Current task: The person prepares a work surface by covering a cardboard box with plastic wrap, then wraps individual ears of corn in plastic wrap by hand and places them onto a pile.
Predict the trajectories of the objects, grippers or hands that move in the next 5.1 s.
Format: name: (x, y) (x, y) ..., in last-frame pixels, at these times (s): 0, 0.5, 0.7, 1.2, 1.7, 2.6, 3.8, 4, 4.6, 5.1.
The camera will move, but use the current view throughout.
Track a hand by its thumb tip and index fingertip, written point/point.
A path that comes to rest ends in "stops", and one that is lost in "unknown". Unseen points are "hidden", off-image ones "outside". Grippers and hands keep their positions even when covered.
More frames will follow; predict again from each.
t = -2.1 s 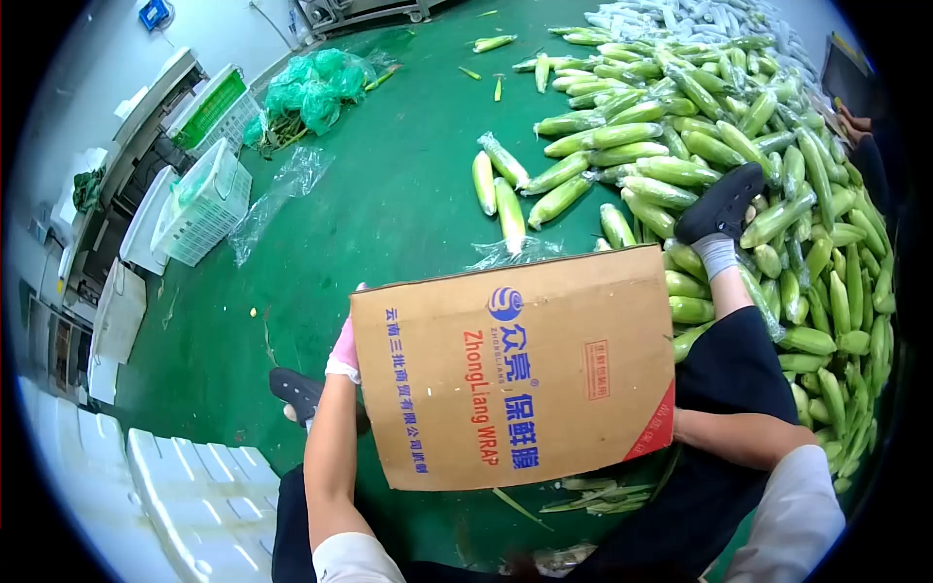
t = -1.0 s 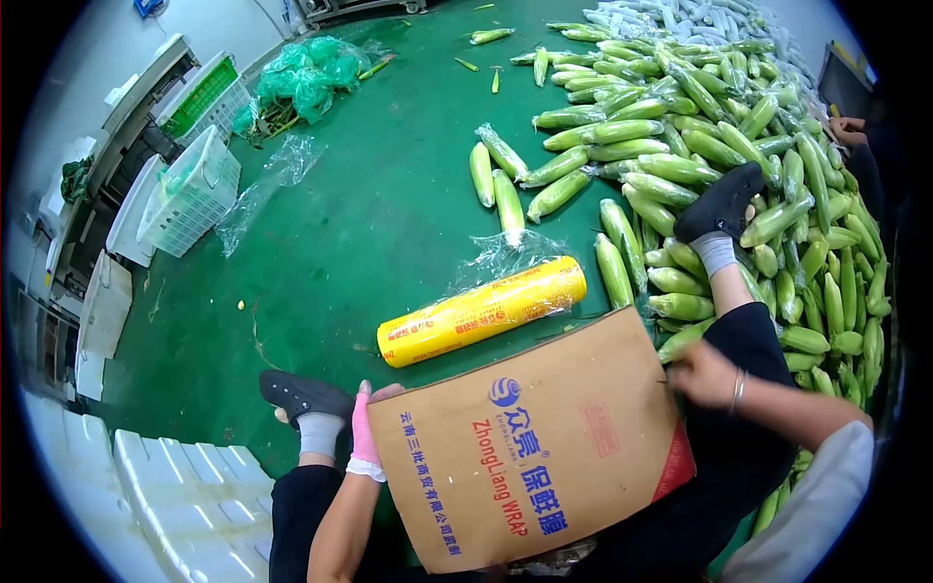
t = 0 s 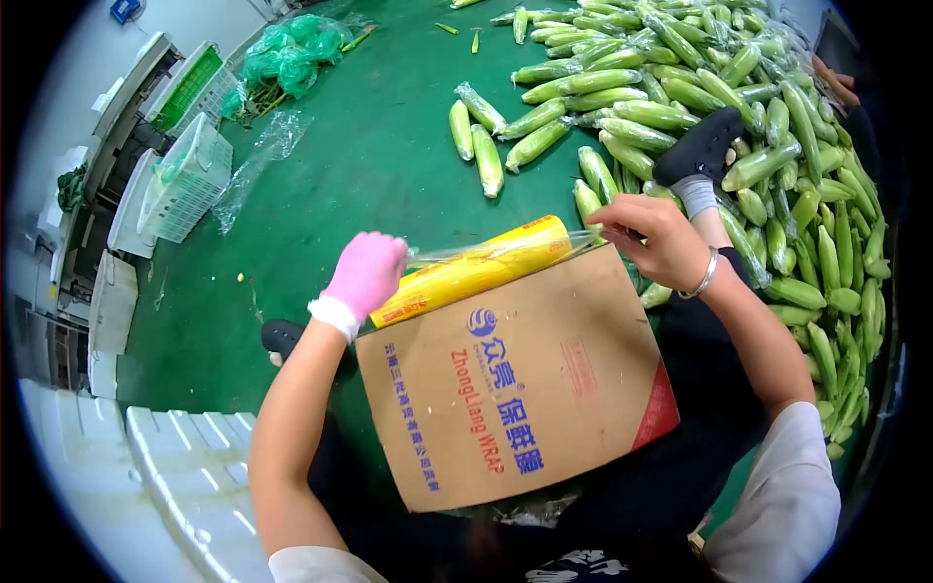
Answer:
wooden folding stool: hidden hidden (700, 546) (700, 546) (700, 546) hidden (760, 553) hidden hidden hidden
left hand: (407, 262)/(397, 266) (466, 505)/(463, 505) (459, 523)/(459, 521) (558, 465)/(546, 425) outside (368, 501)/(360, 495) (511, 424)/(497, 422) unknown
right hand: (608, 241)/(598, 232) (660, 429)/(656, 416) (657, 460)/(654, 446) (732, 543)/(736, 536) (643, 517)/(644, 509) (696, 512)/(699, 481) (736, 520)/(749, 519) unknown

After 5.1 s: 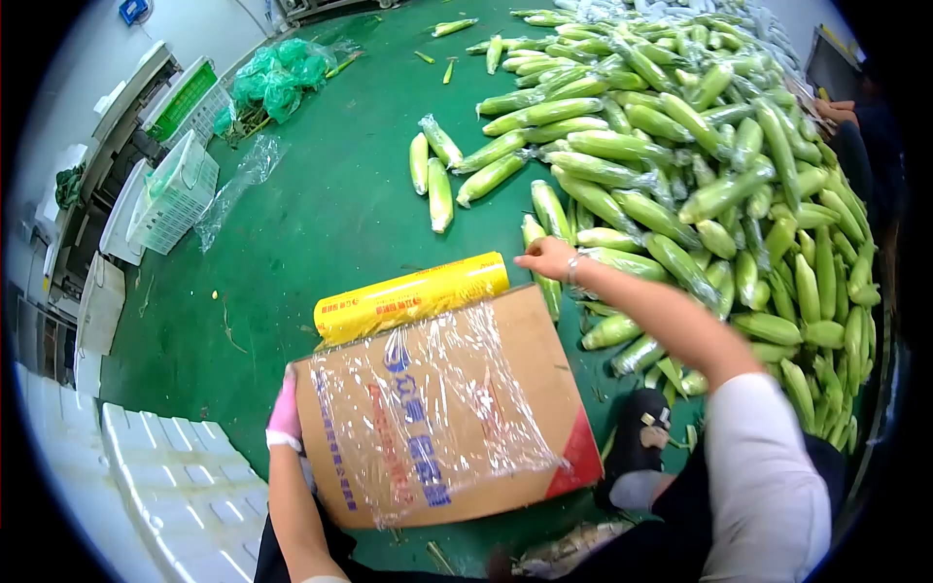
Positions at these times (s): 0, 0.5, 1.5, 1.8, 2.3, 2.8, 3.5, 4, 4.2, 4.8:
brown cardboard box: (445, 408) (488, 412) (460, 413) (504, 444) (490, 425) (485, 408) stops
yellow plastic wrap roll: (413, 297) (451, 310) hidden hidden (442, 290) stops
ear of corn: (695, 382) (695, 382) (695, 382) (707, 455) (786, 400) (475, 466) (510, 450) (511, 500) (515, 440) (576, 576)
left hand: (289, 365)/(312, 364) (330, 415)/(369, 409) (558, 455)/(561, 425) (606, 529)/(612, 502) (431, 548)/(405, 538) (444, 533)/(435, 538) (494, 512)/(468, 489) (521, 533)/(483, 514) (514, 486)/(482, 461) outside
right hand: (515, 264)/(528, 263) (537, 281)/(540, 293) (757, 501)/(767, 490) (711, 478)/(708, 466) (776, 412)/(788, 392) (517, 505)/(481, 482) (614, 459)/(613, 457) (540, 475)/(541, 458) (467, 423)/(471, 408) (522, 515)/(499, 490)

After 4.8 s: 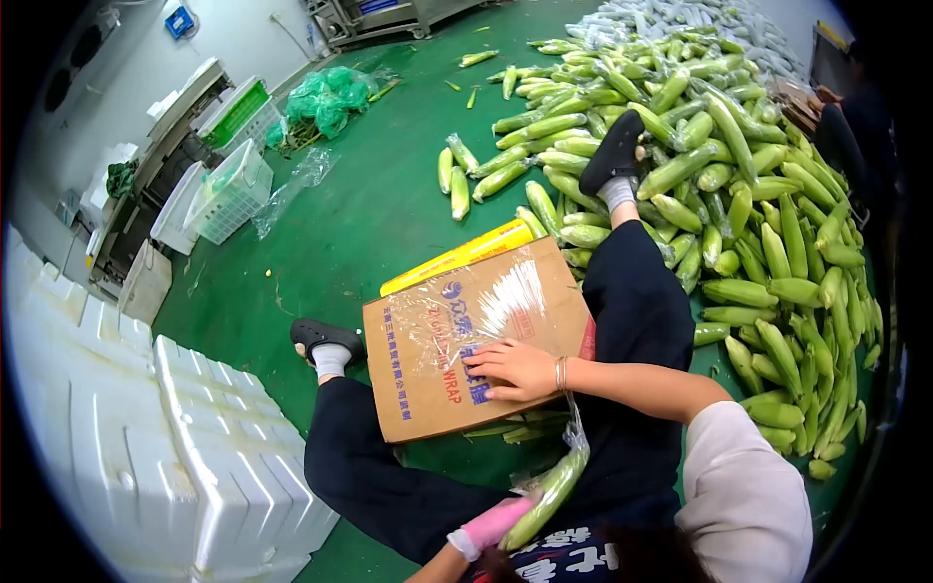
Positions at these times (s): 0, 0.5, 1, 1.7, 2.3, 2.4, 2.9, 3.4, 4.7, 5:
ear of corn: (547, 496) (539, 338) (656, 147) stops
ear of corn: hidden (791, 243) (777, 240) (432, 325) (478, 332) (483, 334) (510, 430) (479, 460) (442, 422) (447, 440)
left hand: (537, 495)/(549, 509) (569, 316)/(560, 304) (408, 369)/(403, 362) (415, 376)/(408, 383) (469, 348)/(448, 315) (472, 360)/(451, 329) (488, 413)/(469, 398) (416, 441)/(400, 438) (421, 465)/(428, 465) (363, 485)/(382, 487)
right hand: (491, 394)/(474, 371) (578, 390)/(568, 400) (767, 283)/(780, 258) (484, 348)/(469, 310) (536, 347)/(539, 322) (564, 321)/(563, 309) (521, 381)/(526, 367) (515, 462)/(509, 440) (489, 436)/(476, 405) (501, 443)/(473, 420)

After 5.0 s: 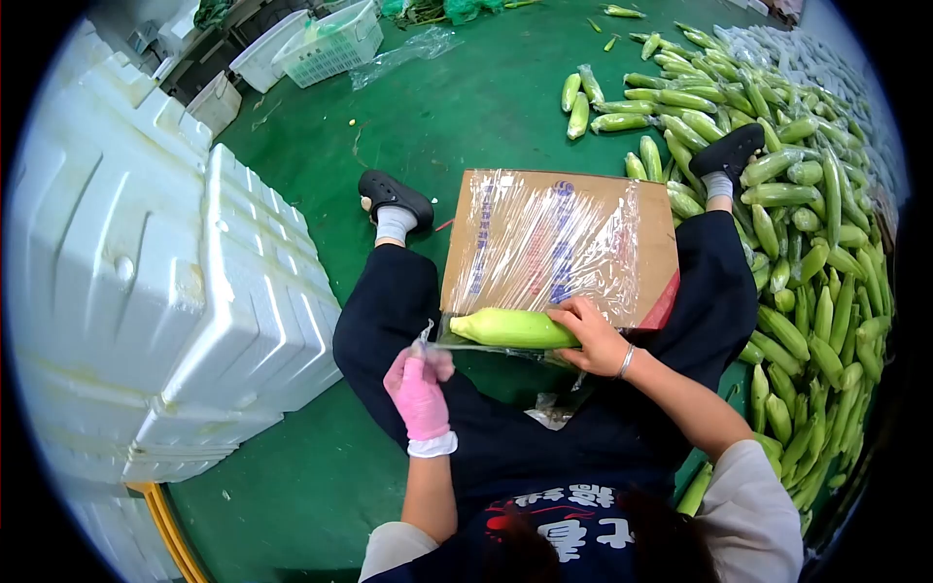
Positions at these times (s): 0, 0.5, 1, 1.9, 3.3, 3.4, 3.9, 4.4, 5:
ear of corn: (513, 328) (531, 369) (545, 389) (555, 298) (562, 253) (566, 250) (551, 414) (581, 319) (779, 128)
left hand: (415, 344)/(434, 353) (468, 333)/(446, 325) (480, 356)/(480, 367) (522, 339)/(518, 285) (554, 265)/(547, 223) (560, 255)/(550, 214) (558, 400)/(535, 422) (693, 268)/(665, 220) (556, 200)/(552, 196)
right hand: (562, 352)/(550, 316) (563, 372)/(555, 360) (573, 405)/(553, 364) (580, 327)/(593, 311) (564, 203)/(567, 200) (543, 198)/(540, 212) (558, 268)/(549, 241) (661, 348)/(645, 350) (810, 233)/(826, 244)

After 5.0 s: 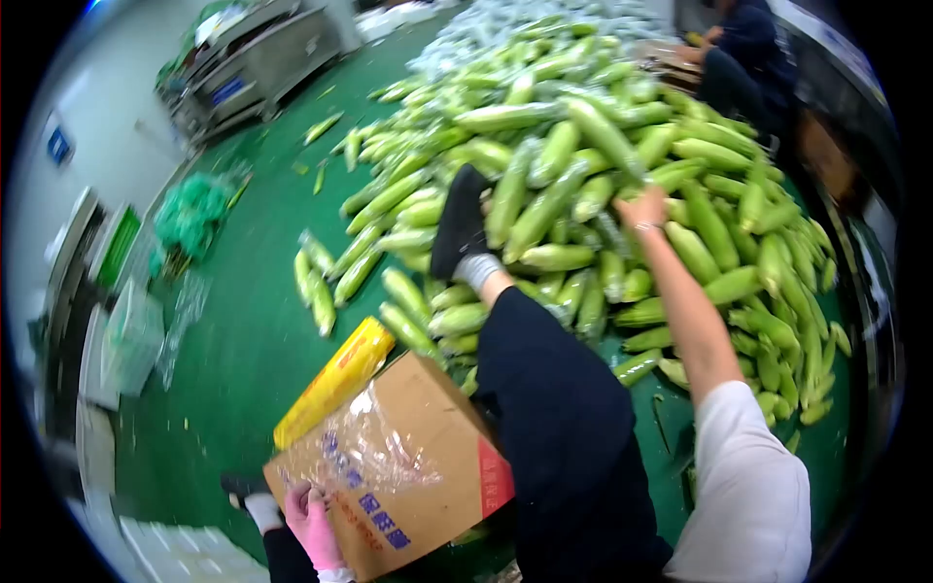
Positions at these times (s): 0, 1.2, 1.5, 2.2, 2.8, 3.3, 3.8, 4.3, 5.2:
ear of corn: (663, 179) (350, 482) (367, 467) (374, 457) outside (455, 189) (488, 172) stops
ear of corn: hidden hidden hidden hidden hidden (741, 294) (694, 250) (279, 464) (407, 509)
left hand: (316, 489)/(313, 483) (315, 514)/(304, 492) (354, 518)/(323, 486) (360, 493)/(324, 466) outside (331, 442)/(312, 424) (300, 512)/(286, 507) (304, 499)/(300, 508) (395, 551)/(362, 534)
right hand: (608, 201)/(635, 186) (347, 513)/(326, 489) (420, 467)/(416, 450) (306, 469)/(323, 462) (453, 572)/(455, 562) (503, 257)/(510, 224) (714, 261)/(709, 273) (342, 464)/(308, 432) (418, 449)/(417, 448)

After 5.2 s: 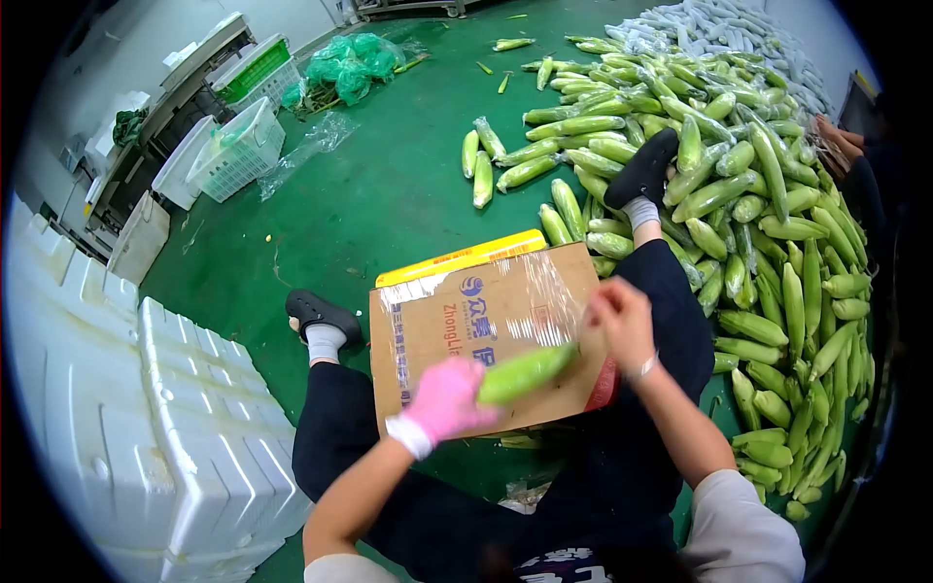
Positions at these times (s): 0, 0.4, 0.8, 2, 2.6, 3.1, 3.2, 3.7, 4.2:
ear of corn: (522, 376) (489, 371) (537, 437) (739, 124) hidden hidden hidden hidden hidden
ear of corn: hidden hidden hidden (794, 293) (539, 308) (484, 353) (494, 339) (509, 411) (498, 321)
left hand: (497, 411)/(473, 382) (491, 397)/(466, 360) (545, 457)/(535, 469) (410, 363)/(407, 360) (437, 375)/(414, 378) (433, 352)/(431, 342) (472, 355)/(455, 327) (482, 439)/(468, 404) (484, 345)/(463, 305)
right hand: (589, 311)/(587, 311) (496, 330)/(509, 314) (484, 393)/(468, 368) (787, 298)/(805, 301) (593, 343)/(595, 295) (522, 367)/(502, 328) (526, 359)/(524, 326) (567, 380)/(567, 369) (449, 296)/(461, 306)

